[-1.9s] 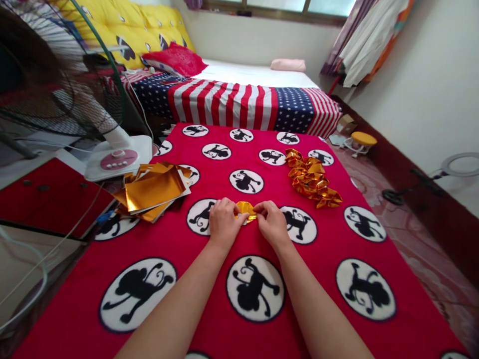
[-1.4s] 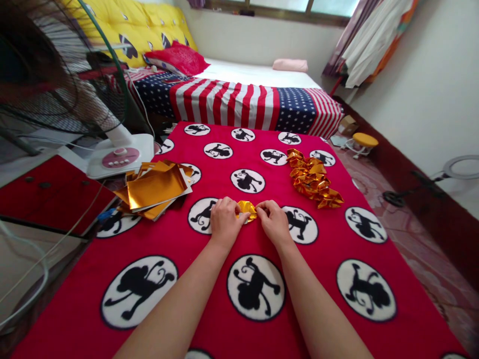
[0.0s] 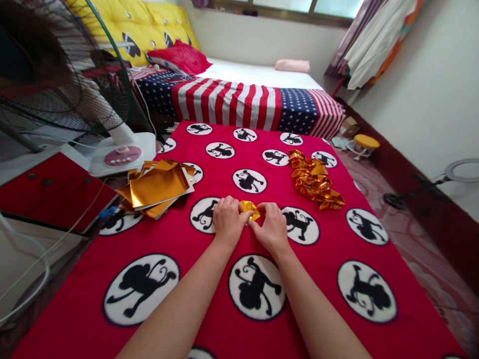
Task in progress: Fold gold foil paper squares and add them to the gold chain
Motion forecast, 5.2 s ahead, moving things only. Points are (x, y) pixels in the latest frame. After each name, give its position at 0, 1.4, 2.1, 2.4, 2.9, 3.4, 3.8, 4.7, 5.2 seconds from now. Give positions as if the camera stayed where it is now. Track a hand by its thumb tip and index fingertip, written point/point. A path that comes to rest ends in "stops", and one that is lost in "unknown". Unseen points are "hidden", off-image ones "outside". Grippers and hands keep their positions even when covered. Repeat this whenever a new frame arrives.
left hand: (249, 208)/(241, 213) (237, 214)/(241, 211) (234, 216)/(243, 216) (237, 213)/(242, 213) (238, 214)/(242, 213) (239, 210)/(240, 212) (240, 204)/(238, 208) stops
right hand: (252, 219)/(258, 210) (258, 217)/(255, 214) (258, 220)/(254, 217) (258, 221)/(254, 218) (256, 221)/(253, 216) (258, 212)/(255, 212) stops

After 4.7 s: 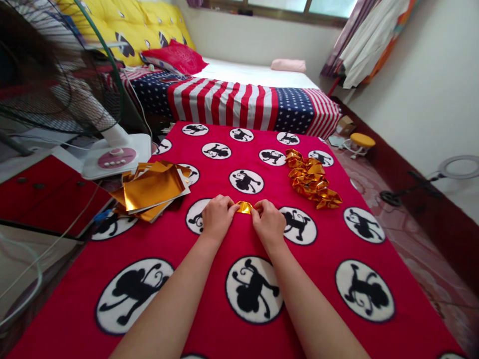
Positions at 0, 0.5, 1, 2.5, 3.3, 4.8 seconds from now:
left hand: (238, 205)/(232, 208) (238, 207)/(234, 206) (239, 208)/(237, 209) (237, 209)/(235, 205) (241, 209)/(238, 211) (234, 207)/(238, 197)
right hand: (255, 209)/(256, 209) (255, 209)/(254, 208) (252, 208)/(250, 209) (254, 208)/(252, 211) (248, 212)/(247, 217) (268, 204)/(270, 219)

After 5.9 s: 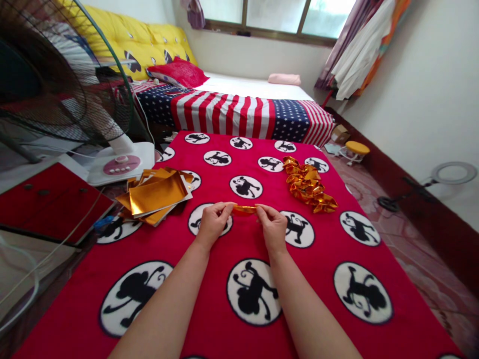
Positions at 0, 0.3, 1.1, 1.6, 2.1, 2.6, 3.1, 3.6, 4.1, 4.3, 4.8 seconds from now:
left hand: (233, 205)/(237, 205) (234, 205)/(237, 202) (234, 206)/(236, 202) (232, 211)/(237, 203) (231, 215)/(241, 207) (231, 213)/(234, 214) (231, 213)/(230, 219) (235, 211)/(230, 218) (235, 210)/(231, 218) (235, 209)/(231, 218) (232, 206)/(231, 219)
right hand: (258, 207)/(255, 206) (257, 208)/(256, 204) (254, 209)/(254, 208) (250, 212)/(251, 208) (254, 215)/(250, 210) (255, 216)/(249, 215) (254, 214)/(249, 214) (254, 214)/(247, 215) (253, 214)/(248, 217) stops

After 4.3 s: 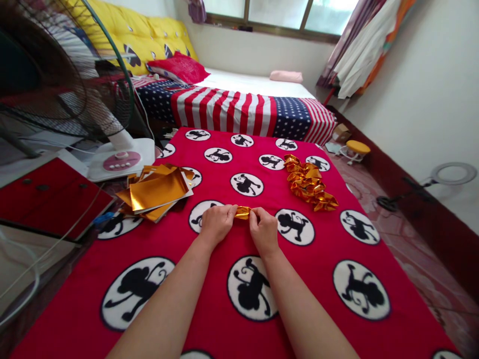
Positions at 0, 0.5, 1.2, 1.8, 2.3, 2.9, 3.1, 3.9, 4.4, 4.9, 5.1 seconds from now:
right hand: (253, 212)/(248, 215) (251, 212)/(245, 215) (252, 212)/(246, 215) (253, 209)/(250, 214) (254, 209)/(250, 213) (255, 208)/(251, 210) (256, 207)/(253, 207) (256, 208)/(253, 205) (259, 207)/(254, 205) (256, 208)/(253, 209) (254, 209)/(251, 214)

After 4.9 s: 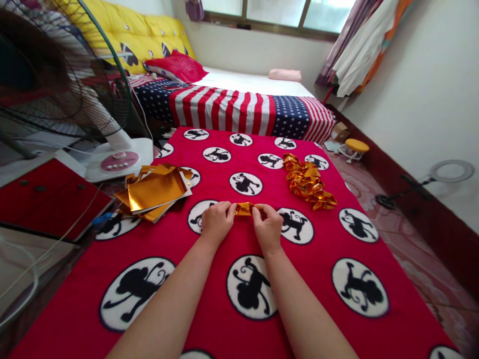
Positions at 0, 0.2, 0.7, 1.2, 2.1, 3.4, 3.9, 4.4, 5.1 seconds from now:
folded gold foil piece: (243, 209) (242, 210) (240, 211) (241, 211) (249, 207) (306, 193) (310, 194) (303, 200) (305, 194)
right hand: (255, 207)/(252, 208) (253, 208)/(250, 214) (250, 210)/(247, 217) (250, 210)/(246, 217) (263, 205)/(262, 206) (312, 194)/(313, 191) (317, 196)/(316, 187) (299, 203)/(299, 196) (300, 197)/(303, 189)

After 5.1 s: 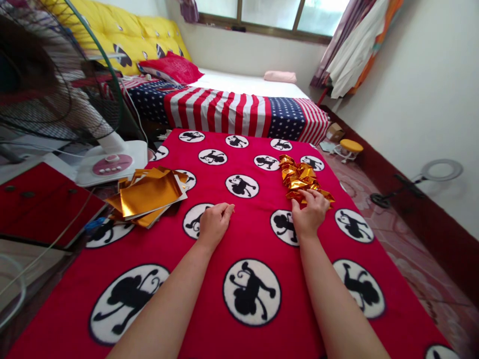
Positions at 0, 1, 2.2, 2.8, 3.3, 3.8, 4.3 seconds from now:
gold foil sheet with white back: (150, 193) (145, 192) (193, 186) (228, 218) (240, 208) (233, 204) (240, 206)
left hand: (233, 205)/(233, 215) (174, 190)/(145, 185) (183, 185)/(189, 184) (221, 204)/(217, 196) (222, 211)/(227, 198) (231, 213)/(233, 212) (236, 211)/(236, 209)
right hand: (296, 199)/(299, 191) (238, 210)/(246, 195) (239, 210)/(247, 196) (249, 216)/(243, 201) (258, 220)/(245, 206) (246, 211)/(243, 212) (249, 207)/(248, 211)

